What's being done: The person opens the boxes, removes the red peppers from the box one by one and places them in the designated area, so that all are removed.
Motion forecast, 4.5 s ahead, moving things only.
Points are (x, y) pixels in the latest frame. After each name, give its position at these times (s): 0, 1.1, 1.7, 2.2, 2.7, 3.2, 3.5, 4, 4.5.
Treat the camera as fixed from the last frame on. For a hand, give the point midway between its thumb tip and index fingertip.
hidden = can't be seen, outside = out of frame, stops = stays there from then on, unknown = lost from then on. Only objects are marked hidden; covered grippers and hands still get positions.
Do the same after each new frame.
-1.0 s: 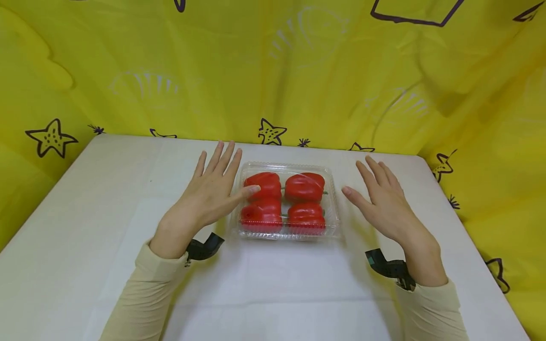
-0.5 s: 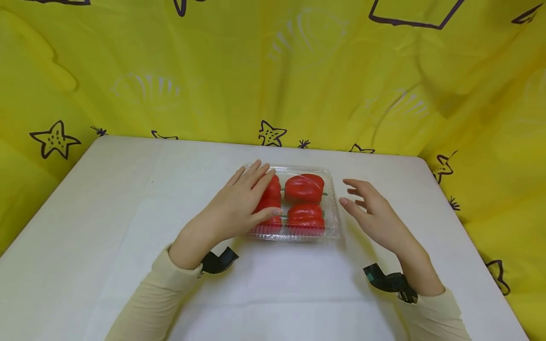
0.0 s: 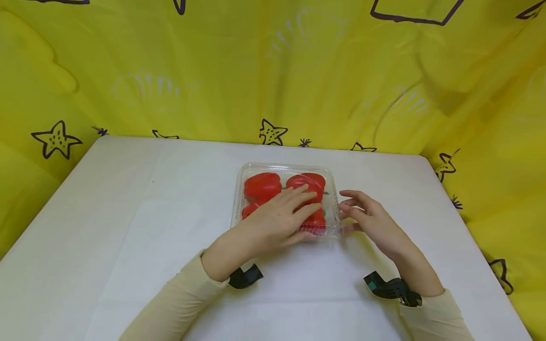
left hand: (320, 221) (345, 233) (344, 232) (345, 229) (347, 225) (350, 226) (348, 225) (337, 223) (290, 211)
right hand: (345, 200) (343, 214) (342, 214) (342, 214) (342, 213) (345, 210) (348, 207) stops

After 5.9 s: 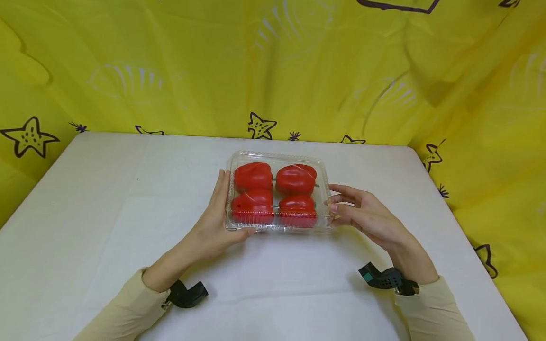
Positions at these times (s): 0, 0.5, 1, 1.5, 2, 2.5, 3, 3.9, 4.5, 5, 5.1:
clear plastic clamshell box: (276, 193) (279, 191) (282, 194) (282, 194) (281, 195) (279, 193) (279, 197) (281, 208) (283, 216) (285, 212) (285, 210)
red bell pepper: (296, 179) (298, 178) (301, 180) (301, 180) (300, 181) (300, 181) (299, 187) (302, 199) (305, 206) (306, 203) (306, 201)
red bell pepper: (298, 210) (299, 210) (301, 211) (302, 212) (303, 212) (303, 212) (302, 221) (305, 234) (307, 244) (310, 239) (310, 235)
red bell pepper: (253, 207) (254, 204) (257, 206) (257, 210) (258, 211) (258, 211) (256, 221) (256, 232) (257, 242) (261, 239) (262, 236)
left hand: (246, 199) (245, 196) (242, 197) (243, 200) (246, 200) (246, 203) (244, 210) (245, 222) (245, 231) (248, 229) (249, 227)
right hand: (333, 197) (335, 197) (338, 196) (340, 190) (345, 178) (358, 153) (352, 146) (335, 161) (336, 170) stops

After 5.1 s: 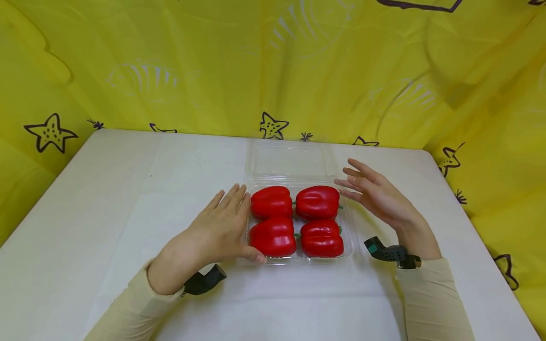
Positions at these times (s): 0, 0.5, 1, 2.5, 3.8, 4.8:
right hand: (352, 168) (356, 166) (335, 182) (321, 198) (323, 194) (325, 194)

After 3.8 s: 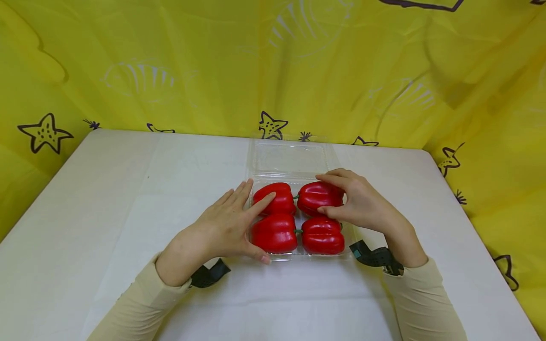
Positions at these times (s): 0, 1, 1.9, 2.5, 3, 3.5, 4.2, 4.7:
red bell pepper: (321, 198) (324, 196) (337, 186) (358, 174) (369, 170) (370, 175) (365, 177) (366, 176)
right hand: (323, 195) (325, 195) (339, 181) (360, 169) (370, 168) (370, 173) (367, 175) (366, 176)

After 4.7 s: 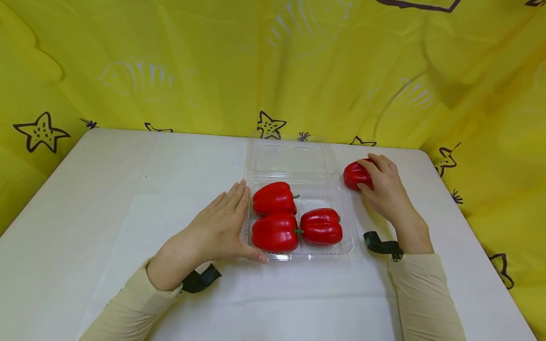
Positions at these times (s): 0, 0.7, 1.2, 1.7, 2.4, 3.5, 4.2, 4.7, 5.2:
red bell pepper: (322, 226) (322, 226) (322, 226) (322, 226) (320, 227) (323, 220) (350, 198) (372, 184) (385, 178)
right hand: (364, 176) (365, 167) (346, 175) (332, 190) (317, 223) (317, 223) (344, 198) (366, 186) (380, 179)

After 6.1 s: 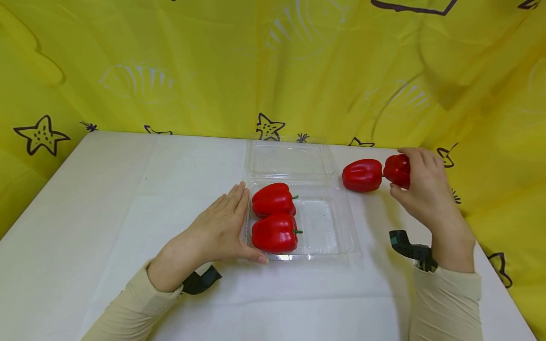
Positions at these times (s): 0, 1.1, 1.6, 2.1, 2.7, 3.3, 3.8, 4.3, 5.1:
right hand: (402, 170) (406, 175) (400, 179) (400, 177) (400, 164) (377, 163) (350, 175) (320, 192) (277, 234)

